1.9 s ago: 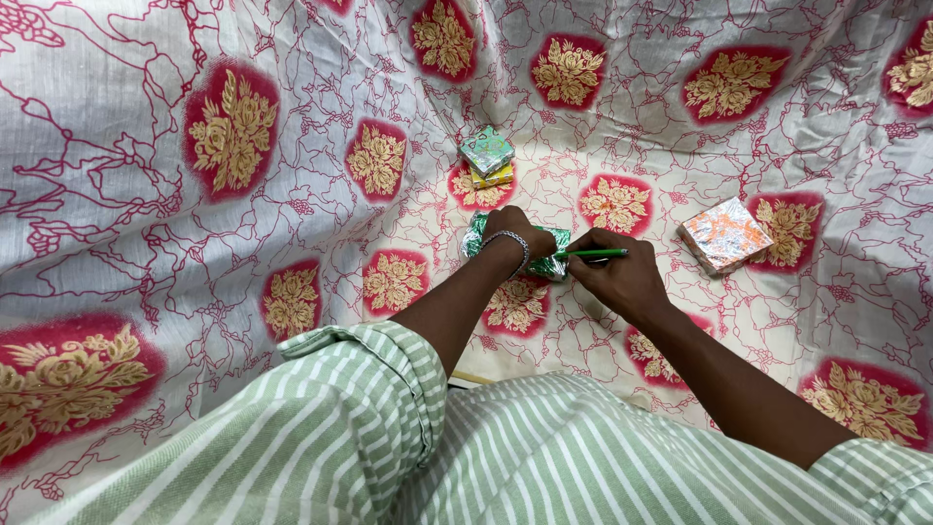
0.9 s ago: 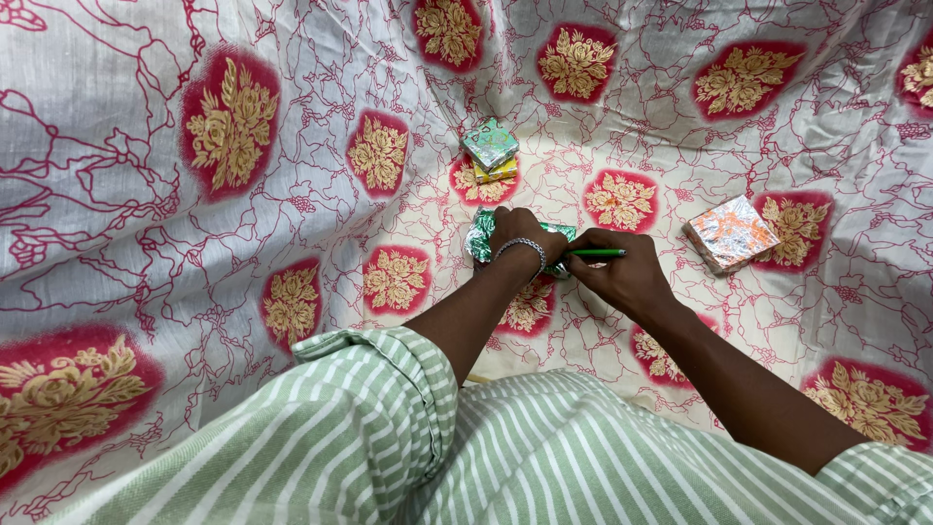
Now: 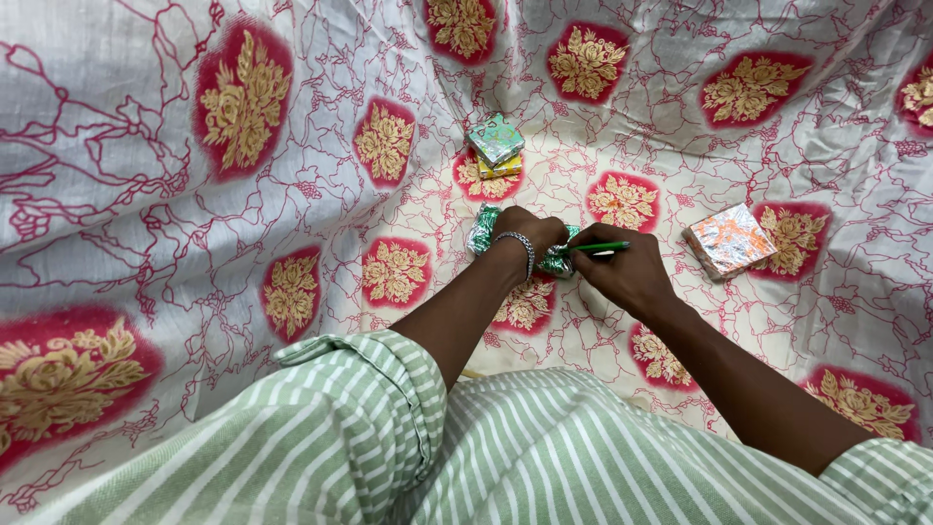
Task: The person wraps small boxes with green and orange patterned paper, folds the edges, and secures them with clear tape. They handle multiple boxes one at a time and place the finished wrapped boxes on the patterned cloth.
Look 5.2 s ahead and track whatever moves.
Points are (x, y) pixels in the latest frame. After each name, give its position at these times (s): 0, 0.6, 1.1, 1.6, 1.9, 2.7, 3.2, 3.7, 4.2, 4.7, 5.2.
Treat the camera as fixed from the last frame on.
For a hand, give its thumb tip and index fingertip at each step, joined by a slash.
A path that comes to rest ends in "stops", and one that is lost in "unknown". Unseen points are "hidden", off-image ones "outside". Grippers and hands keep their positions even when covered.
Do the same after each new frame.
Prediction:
box wrapped in green patterned foil: (523, 242) (531, 240) (522, 245) (521, 241) (528, 241) (592, 229) (597, 246) (587, 227) (582, 231) (589, 232) (590, 251)
slim green cutter: (595, 248) (579, 255) (577, 267) (575, 281) stops
left hand: (562, 236)/(546, 244) (563, 233)/(554, 241) (606, 214)/(577, 208) (579, 276)/(573, 204) (548, 280)/(549, 221) (586, 255)/(583, 199) (591, 188)/(573, 173) (619, 229)/(540, 216) (588, 211)/(568, 222) (553, 178)/(545, 149) (590, 265)/(604, 201)
right hand: (580, 258)/(578, 247) (557, 261)/(588, 238) (592, 242)/(592, 222) (613, 268)/(642, 252) (603, 265)/(634, 246) (589, 282)/(614, 229) (593, 269)/(608, 220) (592, 256)/(608, 225) (592, 256)/(612, 218) (596, 257)/(610, 214) (590, 272)/(592, 225)

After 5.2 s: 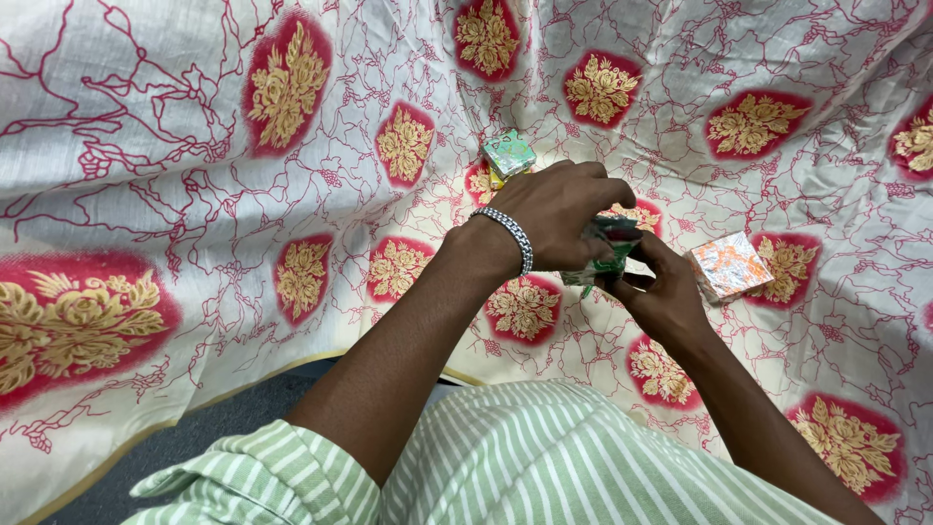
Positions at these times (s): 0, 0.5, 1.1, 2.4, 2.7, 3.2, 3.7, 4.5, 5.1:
box wrapped in green patterned foil: (605, 251) (597, 255) (591, 252) (584, 183) (588, 168) (572, 213) (573, 223) (569, 229) (579, 228)
left hand: (604, 263)/(621, 207) (614, 181)/(614, 165) (610, 223)/(602, 190) (574, 216)/(553, 174) (572, 221)/(554, 171) (554, 244)/(549, 205) (570, 263)/(546, 172) (556, 250)/(540, 215) (564, 254)/(555, 211)
right hand: (599, 278)/(604, 234) (598, 284)/(604, 244) (595, 278)/(602, 243) (610, 223)/(643, 194) (581, 221)/(595, 199) (570, 255)/(583, 233) (560, 268)/(584, 238) (568, 245)/(594, 203) (599, 233)/(631, 238)

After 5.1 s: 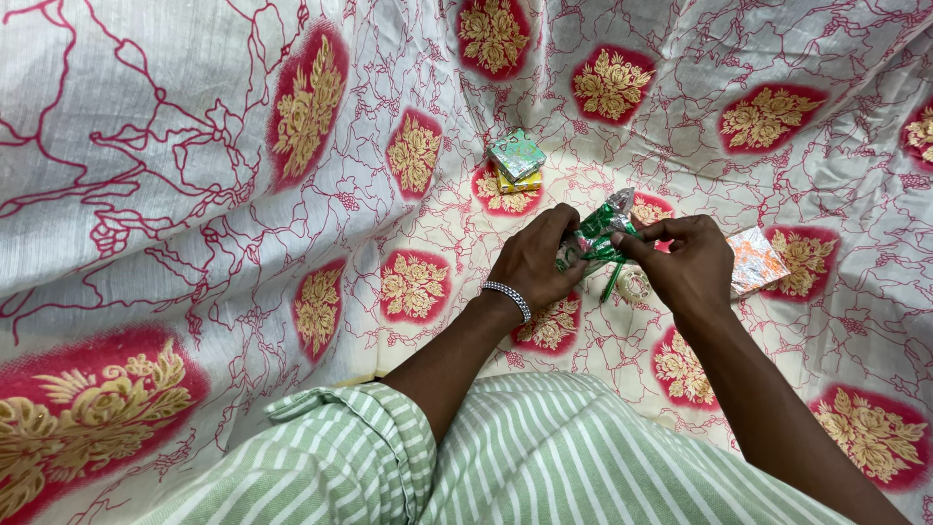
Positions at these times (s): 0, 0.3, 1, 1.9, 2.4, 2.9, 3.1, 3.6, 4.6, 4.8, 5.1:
left hand: (584, 266)/(573, 223) (587, 270)/(585, 239) (578, 283)/(592, 249) (570, 279)/(588, 249) (573, 281)/(590, 250) (573, 287)/(589, 254) (573, 288)/(590, 254) (576, 285)/(590, 251) stops
right hand: (618, 241)/(650, 245) (625, 245)/(634, 248) (626, 239)/(634, 233) (615, 256)/(614, 209) (613, 270)/(611, 248) (614, 228)/(619, 205) (688, 201)/(684, 211) (615, 282)/(634, 224) (623, 266)/(616, 243) (626, 264)/(616, 226) (633, 241)/(653, 208)

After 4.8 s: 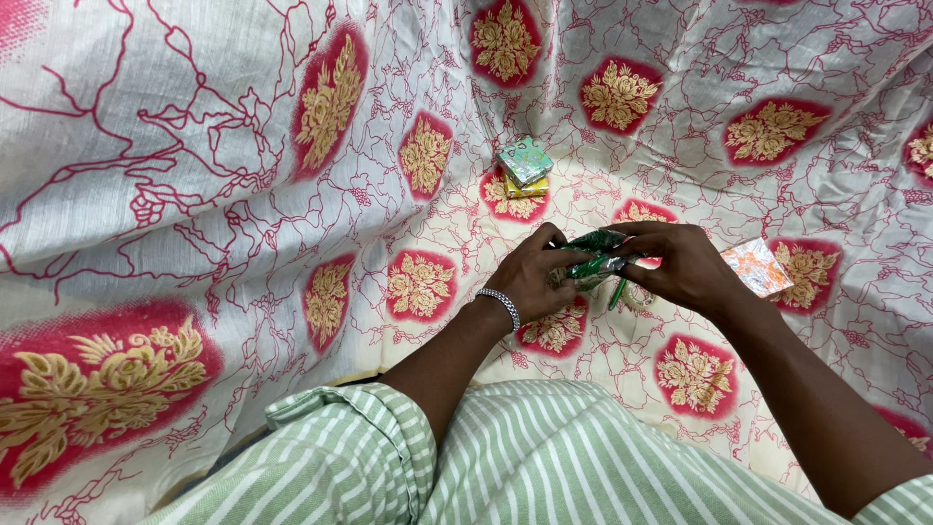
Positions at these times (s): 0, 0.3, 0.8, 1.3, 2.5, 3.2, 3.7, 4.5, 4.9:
box wrapped in green patterned foil: (595, 258) (596, 250) (597, 252) (594, 253) (599, 258) (596, 265) (601, 265) (604, 273) (599, 278)
left hand: (571, 288)/(587, 255) (570, 289)/(588, 254) (570, 292)/(589, 258) (584, 278)/(573, 258) (584, 272)/(572, 267) (578, 274)/(564, 261) (584, 266)/(575, 266) (581, 258)/(592, 246) (577, 264)/(593, 252)
right hand: (622, 273)/(613, 235) (629, 250)/(650, 219) (612, 282)/(633, 240) (604, 272)/(612, 231) (604, 258)/(605, 244) (609, 255)/(620, 220) (621, 262)/(617, 256) (628, 268)/(621, 251) (628, 269)/(623, 258)

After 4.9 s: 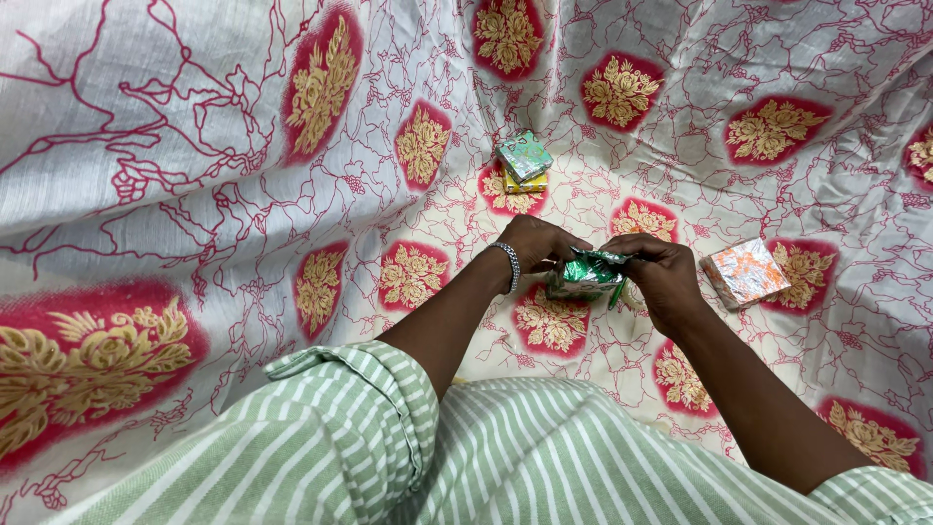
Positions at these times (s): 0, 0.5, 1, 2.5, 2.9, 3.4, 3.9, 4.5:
left hand: (566, 259)/(582, 247) (563, 257)/(580, 247) (572, 257)/(576, 250) (574, 282)/(577, 266) stops
right hand: (617, 263)/(612, 253) (620, 271)/(611, 258) (622, 276)/(606, 257) (614, 279)/(614, 266) (639, 262)/(641, 256) (612, 277)/(610, 269) (613, 283)/(616, 264) (605, 268)/(631, 263)

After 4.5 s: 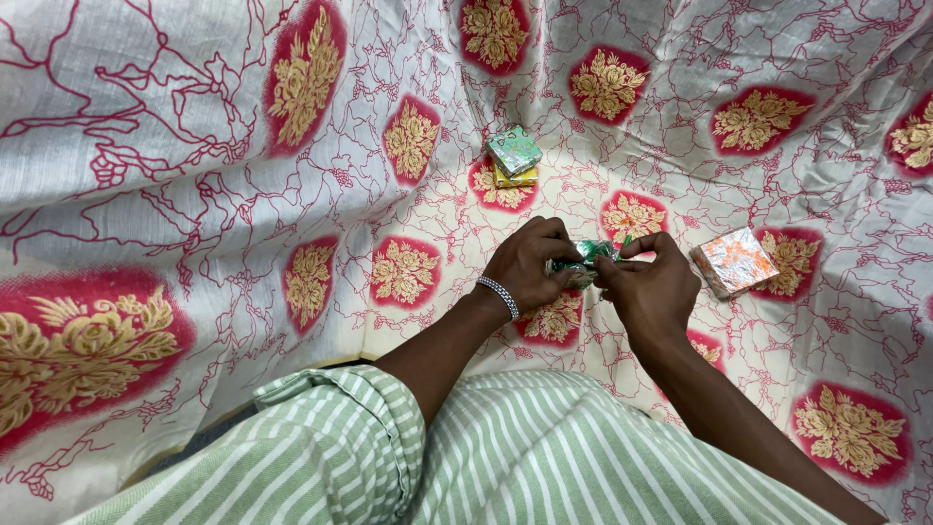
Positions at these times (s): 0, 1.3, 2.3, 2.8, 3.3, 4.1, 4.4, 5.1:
box wrapped in green patterned foil: (586, 262) (592, 218) (582, 262) (579, 258) (578, 257) (583, 260) (582, 259) (576, 264)
left hand: (572, 278)/(574, 261) (591, 254)/(572, 207) (560, 266)/(569, 248) (568, 253)/(561, 250) (567, 250)/(566, 236) (575, 248)/(566, 247) (578, 246)/(571, 232) (576, 249)/(567, 233)
right hand: (601, 260)/(627, 256) (589, 235)/(596, 235) (601, 279)/(606, 256) (597, 263)/(602, 260) (598, 259)/(603, 251) (602, 259)/(604, 254) (602, 259)/(607, 254) (595, 253)/(603, 252)

